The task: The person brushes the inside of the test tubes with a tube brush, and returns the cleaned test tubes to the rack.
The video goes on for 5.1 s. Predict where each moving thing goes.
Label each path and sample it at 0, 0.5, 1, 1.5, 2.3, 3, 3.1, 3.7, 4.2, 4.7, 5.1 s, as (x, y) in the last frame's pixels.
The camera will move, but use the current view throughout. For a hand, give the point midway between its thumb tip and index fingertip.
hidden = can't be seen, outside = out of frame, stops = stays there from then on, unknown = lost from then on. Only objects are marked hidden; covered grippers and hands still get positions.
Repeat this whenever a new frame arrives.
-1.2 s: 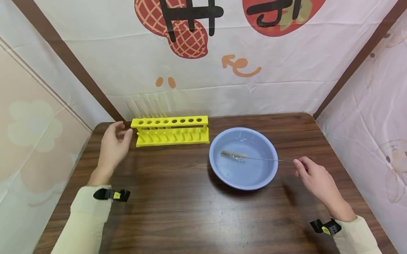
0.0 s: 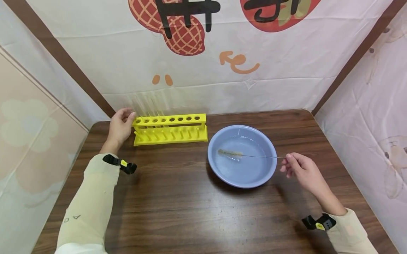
wire-handled tube brush: (256, 157) (256, 157) (259, 158) (266, 150) (275, 147) (276, 143) (275, 143) (270, 142) (270, 142) (267, 142) (261, 142)
clear glass test tube: (132, 117) (131, 117) (123, 107) (106, 99) (131, 123) (168, 138) (173, 138) (187, 141) (193, 142) (196, 141) (203, 140)
left hand: (126, 110) (124, 109) (115, 101) (100, 91) (130, 119) (173, 136) (177, 136) (191, 139) (198, 141) (201, 141) (207, 140)
right hand: (276, 160) (278, 159) (285, 156) (295, 152) (306, 148) (309, 146) (309, 145) (305, 144) (304, 145) (300, 143) (292, 142)

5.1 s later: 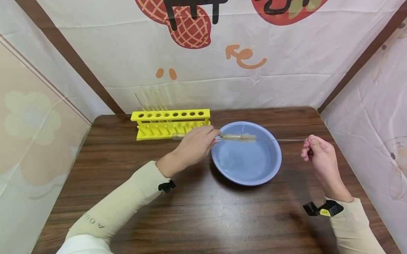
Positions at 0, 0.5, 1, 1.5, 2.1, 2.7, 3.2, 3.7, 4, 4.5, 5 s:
wire-handled tube brush: (266, 140) (258, 139) (241, 139) (235, 139) (233, 142) (235, 139) (236, 140) (249, 140) (254, 141) (262, 141) (266, 142)
clear glass test tube: (207, 137) (213, 136) (222, 138) (224, 138) (222, 140) (223, 137) (219, 137) (213, 136) (211, 137) (208, 136) (207, 137)
left hand: (211, 137) (217, 137) (227, 140) (229, 140) (226, 142) (228, 140) (223, 140) (217, 138) (215, 138) (212, 137) (210, 138)
right hand: (299, 141) (290, 141) (273, 143) (264, 144) (266, 151) (269, 152) (268, 152) (281, 146) (287, 146) (297, 144) (302, 144)

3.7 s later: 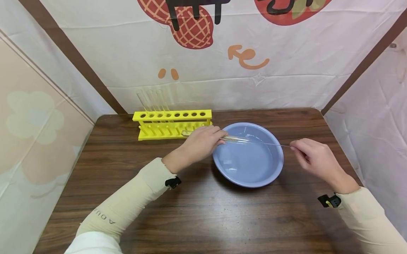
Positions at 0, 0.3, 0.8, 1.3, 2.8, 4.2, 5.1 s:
wire-handled tube brush: (251, 141) (256, 142) (264, 142) (268, 143) (276, 143) (236, 141) (232, 140)
clear glass test tube: (215, 137) (212, 137) (210, 136) (208, 137) (206, 136) (218, 138) (221, 137)
left hand: (218, 139) (216, 139) (213, 138) (211, 139) (210, 138) (223, 140) (226, 140)
right hand: (283, 147) (290, 148) (300, 145) (305, 146) (314, 146) (266, 151) (266, 151)

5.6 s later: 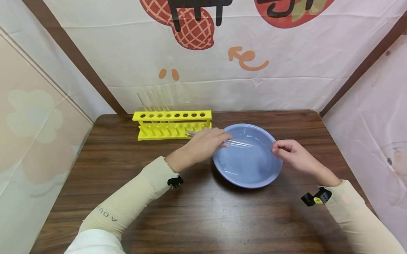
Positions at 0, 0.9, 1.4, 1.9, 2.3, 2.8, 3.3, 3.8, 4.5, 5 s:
wire-handled tube brush: (233, 142) (251, 142) (259, 143) (263, 144) (266, 146) (270, 147) (272, 146) (271, 143) (252, 141) (242, 142)
clear glass test tube: (218, 139) (212, 137) (209, 137) (207, 138) (205, 139) (203, 138) (204, 139) (204, 137) (208, 137) (213, 138)
left hand: (222, 142) (215, 140) (211, 139) (210, 140) (208, 141) (207, 141) (207, 141) (208, 139) (213, 139) (217, 140)
right hand: (265, 153) (284, 151) (294, 148) (300, 150) (302, 151) (306, 153) (312, 149) (310, 145) (290, 144) (276, 143)

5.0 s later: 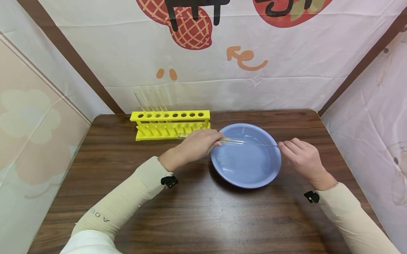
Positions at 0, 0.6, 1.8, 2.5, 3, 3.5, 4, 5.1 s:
wire-handled tube brush: (240, 143) (227, 143) (229, 145) (244, 148) (249, 147) (257, 147) (262, 148) (268, 148)
clear glass test tube: (211, 139) (215, 142) (217, 142) (210, 143) (206, 142) (203, 141) (200, 142) (198, 141)
left hand: (215, 141) (219, 143) (219, 145) (213, 145) (210, 145) (206, 144) (202, 145) (201, 144)
right hand: (274, 144) (259, 145) (262, 158) (277, 156) (285, 153) (294, 152) (298, 153) (304, 154)

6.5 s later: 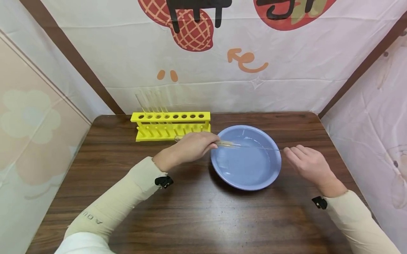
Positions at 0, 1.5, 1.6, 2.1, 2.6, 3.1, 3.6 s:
wire-handled tube brush: (245, 146) (228, 148) (228, 148) (232, 150) (245, 150) (250, 151) (258, 150)
clear glass test tube: (207, 142) (218, 145) (218, 146) (214, 147) (208, 146) (206, 145) (201, 145)
left hand: (211, 144) (220, 148) (219, 149) (217, 149) (212, 147) (209, 147) (205, 147)
right hand: (278, 150) (262, 163) (261, 162) (265, 160) (281, 159) (288, 158) (296, 156)

